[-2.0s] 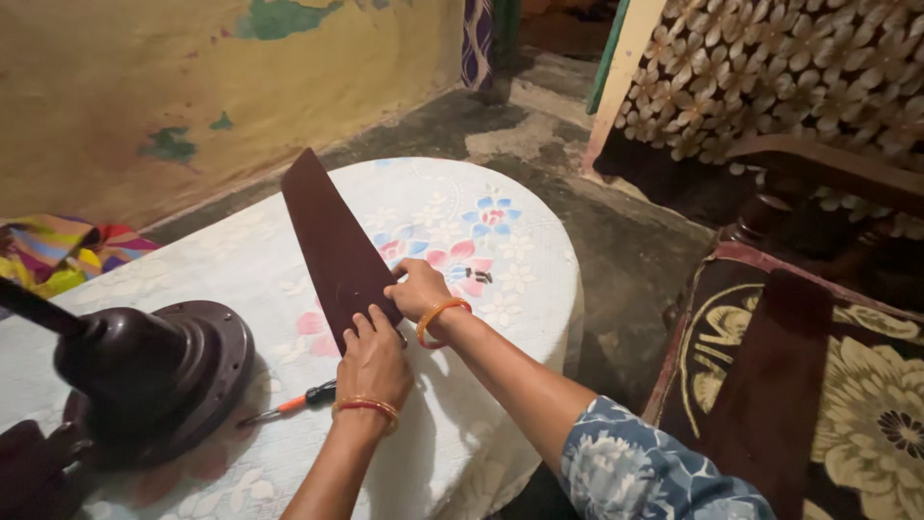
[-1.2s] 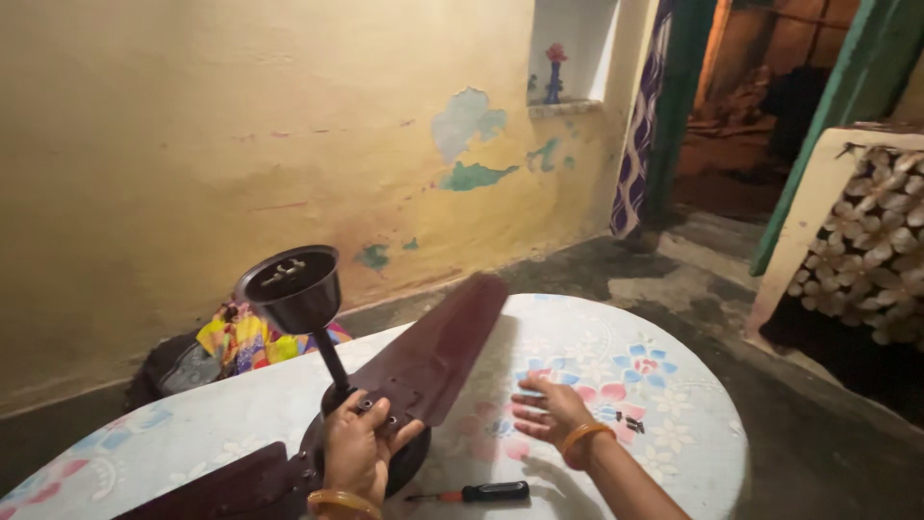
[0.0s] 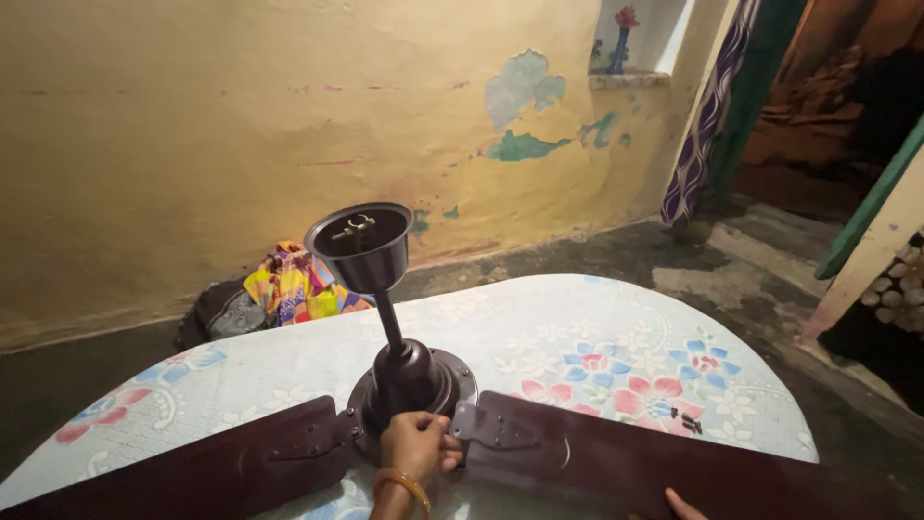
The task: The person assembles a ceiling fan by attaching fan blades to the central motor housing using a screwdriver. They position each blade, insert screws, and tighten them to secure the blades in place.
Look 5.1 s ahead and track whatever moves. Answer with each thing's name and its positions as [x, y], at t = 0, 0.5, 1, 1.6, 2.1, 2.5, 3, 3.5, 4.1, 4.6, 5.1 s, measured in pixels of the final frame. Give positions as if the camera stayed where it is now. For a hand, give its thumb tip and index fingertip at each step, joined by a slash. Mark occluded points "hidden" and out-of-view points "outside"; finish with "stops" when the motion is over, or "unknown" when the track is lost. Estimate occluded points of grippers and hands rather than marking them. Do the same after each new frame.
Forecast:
maroon fan blade: [657, 469] [660, 472] [665, 490] [653, 482] [645, 476] [648, 472] [694, 486] [632, 459] [586, 446] [644, 462] [642, 471]
small metal screw: hidden hidden hidden hidden hidden hidden hidden [656, 400] [668, 397] [509, 376] [453, 409]
left hand: [443, 420]/[449, 422] [470, 424]/[462, 408] [486, 449]/[474, 423] [479, 443]/[475, 408] [477, 442]/[474, 407] [477, 443]/[474, 407] [483, 421]/[475, 398] [502, 406]/[493, 392] [456, 417]/[455, 399] [460, 428]/[457, 414] [455, 427]/[455, 420]
right hand: [649, 468]/[633, 477] [644, 476]/[629, 488] [638, 515]/outside [488, 511]/[479, 487] [483, 509]/[486, 506] [482, 512]/[485, 514] [605, 417]/[599, 414] [658, 410]/[661, 400] [669, 406]/[672, 406] [519, 385]/[514, 380] [464, 410]/[459, 401]

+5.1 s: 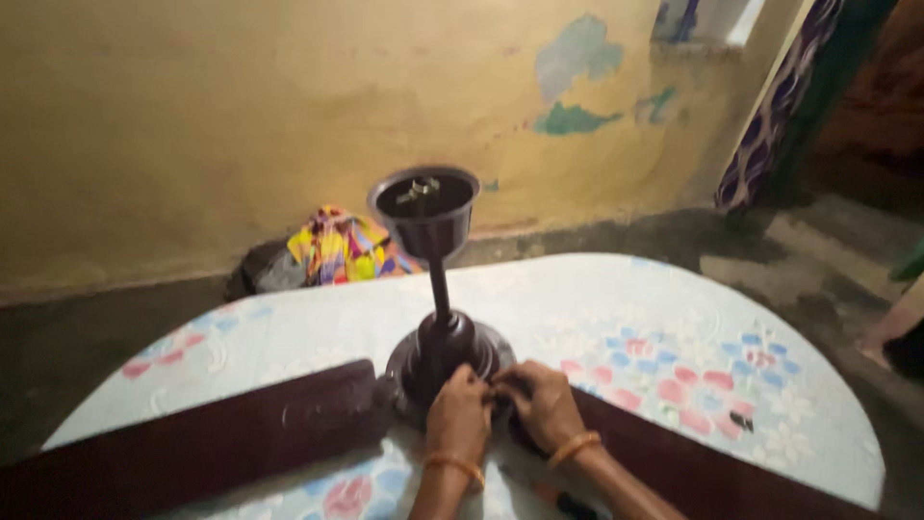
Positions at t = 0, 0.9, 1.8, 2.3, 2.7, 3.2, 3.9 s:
maroon fan blade: [686, 465] [715, 486] [714, 490] [720, 493] [714, 489] [718, 490] [721, 492]

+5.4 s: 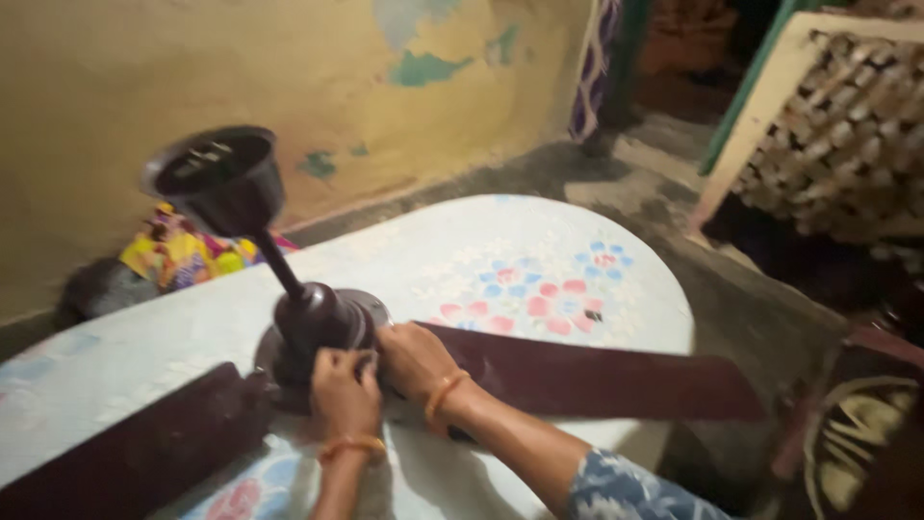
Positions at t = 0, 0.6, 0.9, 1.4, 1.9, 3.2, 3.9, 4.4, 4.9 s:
left hand: [371, 363]/[369, 356] [395, 377]/[398, 369] [388, 368]/[393, 358] [382, 362]/[390, 363] [387, 355]/[395, 361] [388, 365]/[393, 358] [387, 357]/[397, 363] [387, 366]/[393, 361] [385, 359]/[392, 362]

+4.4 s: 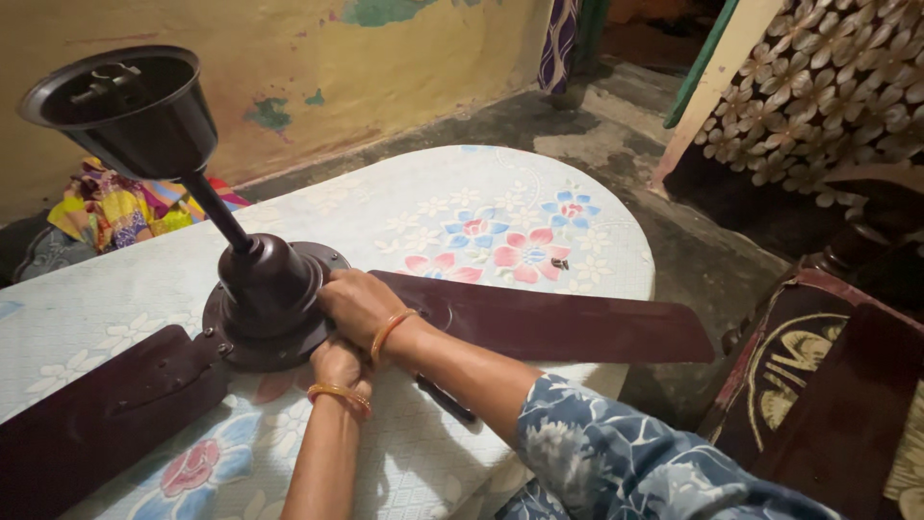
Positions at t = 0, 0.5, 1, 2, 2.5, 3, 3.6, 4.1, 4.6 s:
maroon fan blade: [541, 324] [542, 322] [560, 326] [566, 326] [558, 321] [544, 321] [535, 318] stops
left hand: [353, 324]/[360, 319] [351, 316]/[359, 320] [357, 333]/[365, 320] [367, 328]/[371, 316] [366, 325]/[368, 315] [355, 324]/[356, 311] [352, 315]/[362, 309] [356, 306]/[372, 299] [360, 311]/[365, 300]
right hand: [330, 308]/[330, 307] [334, 306]/[340, 306] [340, 307]/[339, 299] [335, 299]/[333, 301] [339, 303]/[340, 303] [328, 307]/[345, 301] [345, 301]/[343, 302] [336, 306]/[350, 293] [349, 297]/[344, 297]

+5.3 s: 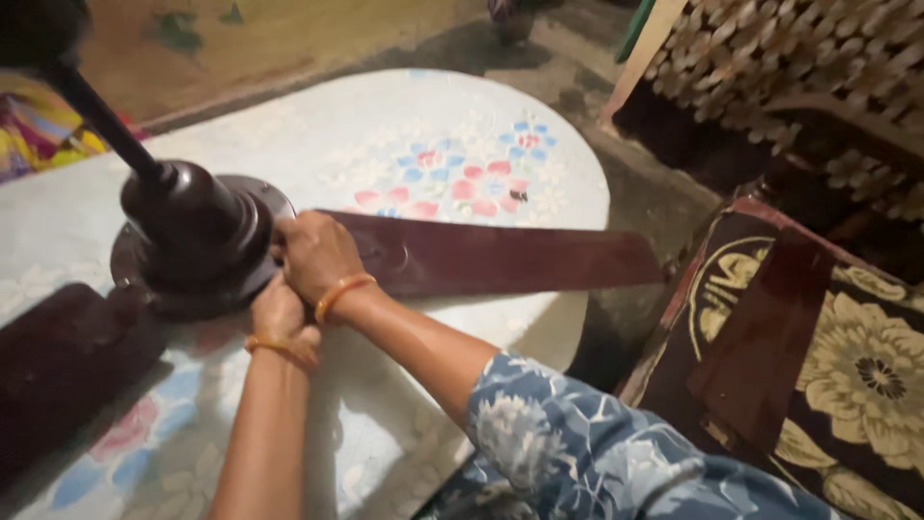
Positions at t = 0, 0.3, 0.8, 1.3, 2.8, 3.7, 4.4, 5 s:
maroon fan blade: [491, 257] [483, 256] [479, 256] [478, 256] [464, 263] [438, 247] stops
left hand: [296, 253]/[308, 248] [306, 258]/[312, 249] [303, 255]/[317, 249] [296, 247]/[318, 247] [307, 273]/[308, 260] [317, 265]/[316, 258] stops
right hand: [282, 243]/[278, 240] [285, 244]/[279, 246] [286, 238]/[291, 244] [276, 248]/[292, 234] [266, 259]/[268, 252] [273, 260]/[276, 255] [275, 250]/[273, 246] [260, 254]/[281, 247]

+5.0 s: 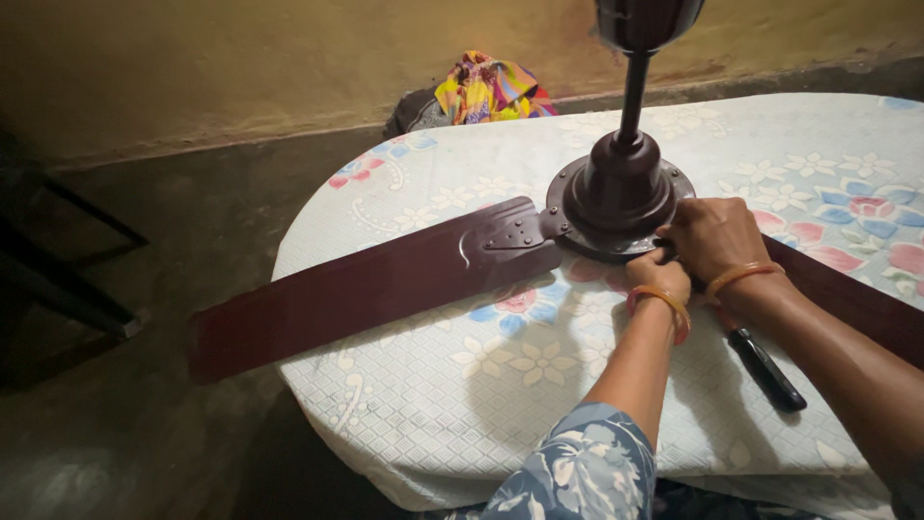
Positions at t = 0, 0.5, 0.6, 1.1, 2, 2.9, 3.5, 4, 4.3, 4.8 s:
maroon fan blade: [862, 303] [866, 305] [866, 303] [866, 304] outside outside [923, 350] outside stops
left hand: [681, 259]/[684, 251] [678, 263]/[684, 247] [678, 261]/[683, 247] [675, 259]/[676, 249] [654, 257]/[656, 246] [652, 234]/[657, 227] [665, 229]/[676, 221] stops

